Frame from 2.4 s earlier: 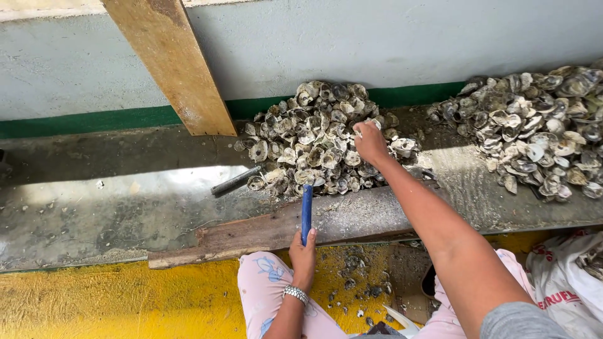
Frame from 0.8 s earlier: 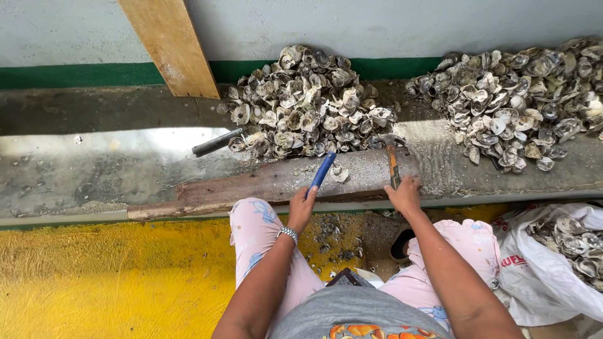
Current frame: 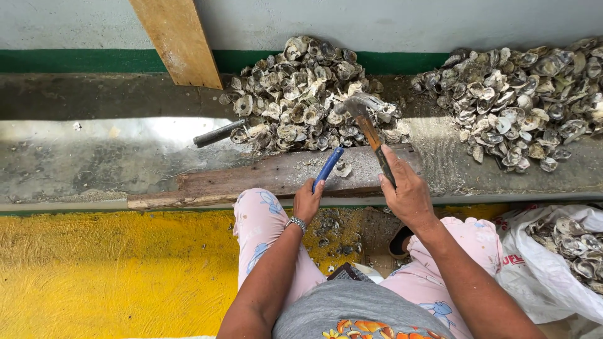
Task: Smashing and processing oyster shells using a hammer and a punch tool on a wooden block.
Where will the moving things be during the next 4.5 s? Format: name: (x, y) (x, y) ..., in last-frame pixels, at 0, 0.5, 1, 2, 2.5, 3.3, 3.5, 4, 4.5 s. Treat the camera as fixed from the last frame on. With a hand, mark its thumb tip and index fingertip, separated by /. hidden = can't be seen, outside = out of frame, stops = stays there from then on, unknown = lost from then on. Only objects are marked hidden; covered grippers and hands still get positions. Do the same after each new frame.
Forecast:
blue-handled punch tool: (326, 169) (326, 168) (332, 174) (331, 173) (307, 159) (292, 163) (291, 160) (295, 162) (296, 159)
claw hammer with orange and black handle: (373, 139) (389, 152) (395, 161) stops
whitish oyster shell: (343, 169) (343, 169) (343, 169) (377, 171) hidden hidden hidden hidden hidden
round grey oyster shell: hidden hidden hidden hidden hidden hidden hidden (335, 58) (363, 104)
left hand: (322, 181)/(318, 188) (322, 182)/(318, 185) (324, 187)/(320, 192) (324, 187)/(320, 193) (302, 176)/(303, 184) (287, 178)/(295, 188) (286, 178)/(295, 188) (289, 178)/(298, 187) (290, 175)/(297, 187)
right hand: (380, 177)/(387, 146) (386, 180)/(396, 157) (364, 175)/(375, 157) (380, 175)/(383, 164) (532, 206)/(529, 206) (352, 91)/(351, 85) (335, 69)/(336, 57) (335, 62)/(333, 65) (370, 111)/(358, 111)

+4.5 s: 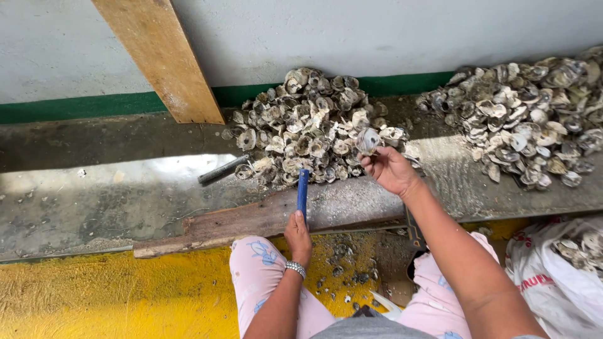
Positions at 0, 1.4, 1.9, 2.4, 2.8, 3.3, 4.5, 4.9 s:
blue-handled punch tool: (302, 194) (350, 207) (346, 198) (347, 200) (351, 200) (353, 208) (315, 210) (302, 209)
claw hammer with orange and black handle: (411, 213) (412, 193) (412, 208) (402, 213) (414, 204) (385, 219) (400, 191) (400, 191)
round grey oyster shell: (368, 140) (358, 208) hidden hidden hidden hidden (380, 200) outside
left hand: (298, 212)/(306, 223) (341, 219)/(332, 223) (339, 209)/(330, 214) (338, 212)/(331, 218) (342, 212)/(333, 217) (347, 217)/(334, 219) (316, 216)/(326, 229) (303, 214)/(312, 225)
right hand: (376, 145)/(364, 144) (405, 206)/(412, 202) (406, 234)/(411, 219) (402, 238)/(406, 223) (408, 233)/(419, 209) (395, 236)/(400, 216) (377, 204)/(378, 195) outside/(600, 219)

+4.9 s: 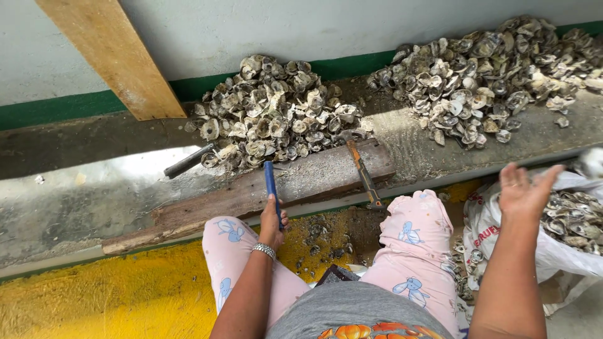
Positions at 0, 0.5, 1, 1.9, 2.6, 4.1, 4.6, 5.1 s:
blue-handled punch tool: (271, 189) (268, 181) (273, 172) (272, 171) (290, 171) (304, 185) (302, 183) (316, 191)
small cupped oyster shell: hidden hidden hidden (267, 69) (315, 170) (317, 174) (317, 174) (337, 180)
left hand: (272, 194)/(282, 204) (275, 192)/(280, 200) (276, 187)/(284, 194) (276, 187)/(284, 192) (284, 188)/(290, 198) (299, 197)/(293, 202) (298, 197)/(294, 202) (307, 204)/(301, 207)
right hand: (546, 161)/(526, 165) (429, 151)/(428, 146) (325, 130)/(323, 128) (274, 80)/(276, 70) (320, 170)/(315, 162) (358, 204)/(363, 188) (358, 181)/(361, 185) (344, 175)/(351, 165)

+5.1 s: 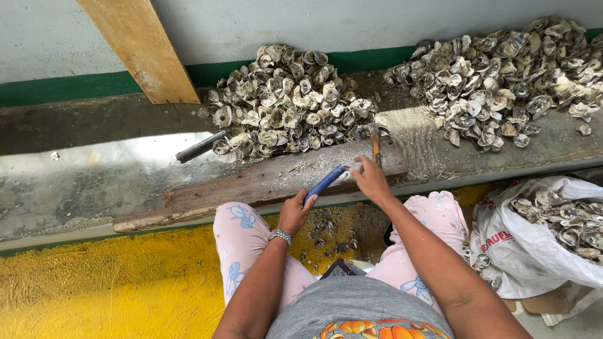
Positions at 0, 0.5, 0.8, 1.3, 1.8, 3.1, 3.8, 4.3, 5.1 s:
blue-handled punch tool: (324, 183) (312, 173) (299, 168) (270, 166) (278, 160) (303, 165) (305, 170) (308, 172) (320, 174)
claw hammer with orange and black handle: (376, 153) (376, 153) (376, 153) (376, 153) (376, 153) (371, 152) (361, 161) (344, 170) (370, 157)
small cupped oyster shell: (346, 173) (352, 176) (428, 161) hidden hidden hidden hidden hidden hidden
small grey-white oyster shell: hidden hidden hidden hidden (324, 108) (322, 164) (322, 164) (322, 164) (344, 166)
left hand: (315, 195)/(308, 199) (306, 191)/(305, 191) (296, 188)/(295, 190) (271, 180)/(281, 187) (277, 177)/(287, 185) (295, 180)/(297, 189) (298, 182)/(296, 186) (299, 184)/(296, 188) (308, 188)/(307, 190)
right hand: (353, 168)/(361, 158) (354, 175)/(353, 168) (434, 161)/(436, 153) (478, 174)/(477, 171) (324, 111)/(322, 108) (364, 178)/(377, 165) (367, 193)/(375, 177) (361, 191)/(366, 169) (345, 168)/(348, 163)

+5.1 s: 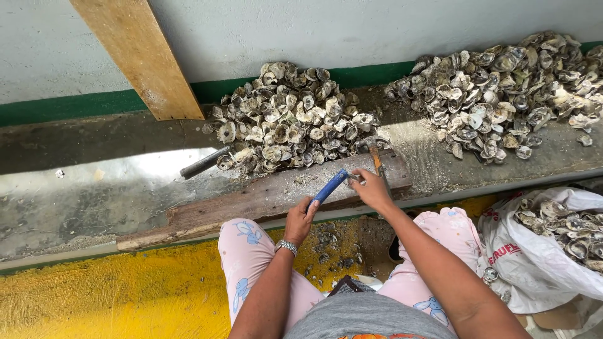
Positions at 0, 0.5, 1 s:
blue-handled punch tool: (329, 187) (304, 176) (288, 175)
small grey-white oyster shell: (352, 179) (381, 183) hidden
left hand: (317, 201)/(316, 203) (298, 193)/(304, 198) (287, 191)/(294, 198)
right hand: (354, 181)/(356, 175) (388, 184)/(389, 178) (483, 189)/(483, 186)

